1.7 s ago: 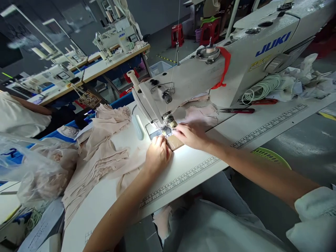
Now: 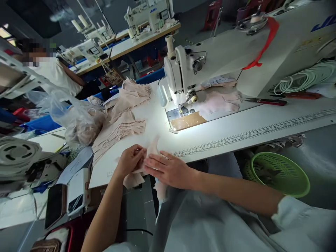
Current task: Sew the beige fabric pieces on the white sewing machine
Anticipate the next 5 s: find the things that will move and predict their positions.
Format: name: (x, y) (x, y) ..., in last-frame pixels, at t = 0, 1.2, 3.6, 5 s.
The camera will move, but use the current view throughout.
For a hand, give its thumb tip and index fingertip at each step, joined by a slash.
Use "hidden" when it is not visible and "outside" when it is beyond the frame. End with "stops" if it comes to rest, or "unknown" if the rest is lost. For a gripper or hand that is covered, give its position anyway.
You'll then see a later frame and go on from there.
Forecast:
beige fabric piece with sheer panel: (145, 162) (154, 196) hidden (165, 184)
sheer pale pink mesh piece: (216, 106) (216, 106) (211, 105) (209, 107)
left hand: (146, 149)/(142, 155) (129, 206)/(125, 219) (237, 190)/(244, 178) (196, 121)/(196, 123)
right hand: (156, 171)/(148, 168) (186, 170)/(186, 174) (223, 97)/(221, 100) (221, 104)/(217, 106)

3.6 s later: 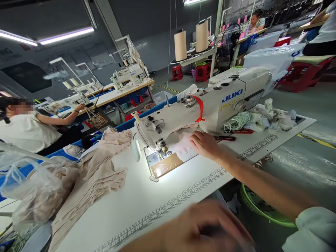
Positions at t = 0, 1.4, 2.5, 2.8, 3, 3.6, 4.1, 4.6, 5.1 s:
sheer pale pink mesh piece: (185, 146) (184, 148) hidden hidden hidden hidden hidden (148, 170) (156, 170)
beige cut fabric piece: hidden hidden (101, 187) (100, 184) (105, 191) (102, 177) (106, 176) (118, 188) (128, 195)
left hand: outside/(226, 234) (175, 163)/(176, 165) (103, 185)/(108, 173) (98, 186)/(100, 179) (103, 198)/(103, 187) (104, 184)/(104, 175) (111, 172)/(112, 173) (133, 172)/(133, 174) (149, 167)/(148, 173)
right hand: (192, 139)/(192, 141) (192, 144)/(191, 145) (193, 145)/(190, 144) (194, 145)/(190, 144) (193, 145)/(190, 144) (194, 143)/(192, 144) (196, 142)/(192, 143) (168, 164)/(165, 163) (164, 172)/(167, 171)

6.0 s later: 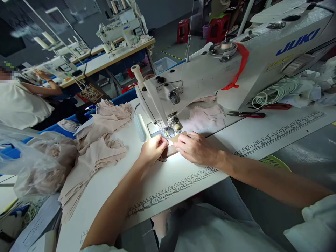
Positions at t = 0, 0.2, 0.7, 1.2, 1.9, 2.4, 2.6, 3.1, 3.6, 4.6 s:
sheer pale pink mesh piece: (170, 149) (170, 150) (138, 172) (138, 174) (136, 161) (135, 162) (134, 160) (134, 161) (161, 150) (163, 158)
beige cut fabric piece: (152, 165) (152, 165) (132, 181) (129, 185) (129, 172) (128, 174) (128, 172) (127, 173) (139, 171) (127, 182)
left hand: (165, 143)/(165, 146) (166, 143)/(165, 146) (169, 153)/(177, 145) (172, 157)/(175, 147) (168, 147)/(171, 139) (169, 147)/(172, 140) (168, 147)/(172, 140) (167, 145)/(171, 137) (149, 142)/(149, 146) (134, 159)/(133, 163)
right hand: (179, 146)/(180, 149) (177, 147)/(175, 146) (175, 148)/(176, 150) (176, 148)/(174, 147) (183, 136)/(181, 138) (180, 135)/(179, 137) (177, 130)/(178, 133) (174, 126)/(177, 130) (174, 140)/(175, 143) (171, 146)/(172, 151)

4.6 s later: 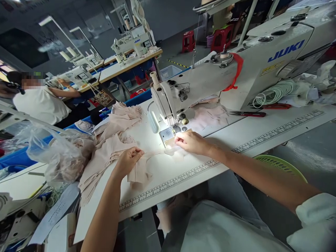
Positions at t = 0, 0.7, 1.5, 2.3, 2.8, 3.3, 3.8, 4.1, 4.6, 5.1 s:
sheer pale pink mesh piece: (171, 152) (168, 154) (164, 149) (168, 154) (170, 155) (170, 157) (176, 144) (176, 139) stops
beige cut fabric piece: (139, 172) (136, 169) hidden (135, 163) (135, 162) (135, 163) (136, 167) (137, 165) (137, 163) (136, 162)
left hand: (146, 151)/(143, 156) (139, 173)/(139, 164) unknown
right hand: (178, 141)/(179, 145) (188, 151)/(183, 151) (181, 150)/(177, 151) (181, 148)/(179, 149) (186, 140)/(183, 143) (185, 142)/(180, 143) (184, 141)/(179, 141) (190, 135)/(183, 136) (189, 134)/(183, 136) (182, 123)/(184, 129)

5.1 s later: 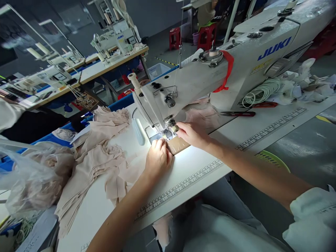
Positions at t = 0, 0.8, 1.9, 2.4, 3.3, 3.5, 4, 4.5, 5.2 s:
sheer pale pink mesh piece: (166, 143) (146, 165) hidden hidden hidden hidden hidden hidden hidden
beige cut fabric piece: (122, 179) (124, 180) (165, 235) (163, 230) stops
sheer pale pink mesh piece: hidden (194, 123) (194, 123) (194, 123) (166, 149) (145, 158) (142, 161) (142, 161) (152, 160)
beige cut fabric piece: hidden hidden hidden hidden hidden (89, 168) (98, 162) (97, 164) (92, 180)
left hand: (167, 149)/(171, 144) (144, 143)/(144, 141) (157, 234)/(159, 221) (196, 140)/(196, 135) (155, 151)/(156, 155) (133, 155)/(134, 155) (104, 161)/(106, 161) (100, 164)/(101, 160) (129, 166)/(131, 167)
right hand: (173, 128)/(175, 133) (160, 175)/(155, 161) (204, 205)/(201, 204) (205, 122)/(204, 121) (204, 124)/(204, 125) (205, 124)/(205, 124) (205, 124)/(203, 125) (207, 125)/(204, 125) (172, 169)/(167, 161)

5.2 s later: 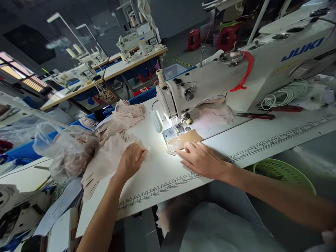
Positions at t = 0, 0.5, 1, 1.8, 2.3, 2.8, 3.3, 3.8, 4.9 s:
sheer pale pink mesh piece: (163, 152) (173, 148) (176, 147) (176, 147) (179, 144) (180, 141) (178, 138) (178, 137) (171, 153)
beige cut fabric piece: (117, 155) (156, 165) (160, 160) (145, 168) (147, 162) (150, 153) (151, 150) (151, 148) (142, 187)
left hand: (143, 151)/(145, 154) (177, 141)/(174, 145) (176, 140)/(173, 143) (173, 140)/(175, 141) (177, 146)/(181, 140) (177, 140)/(180, 137) (177, 141)/(181, 137) (176, 138)/(179, 134) (147, 157)/(145, 164)
right hand: (182, 159)/(178, 153) (180, 148)/(181, 143) (189, 140)/(189, 144) (187, 144)/(183, 144) (190, 138)/(184, 140) (192, 135)/(187, 138) (186, 122)/(188, 128) (186, 122)/(188, 128) (175, 144)/(174, 145)

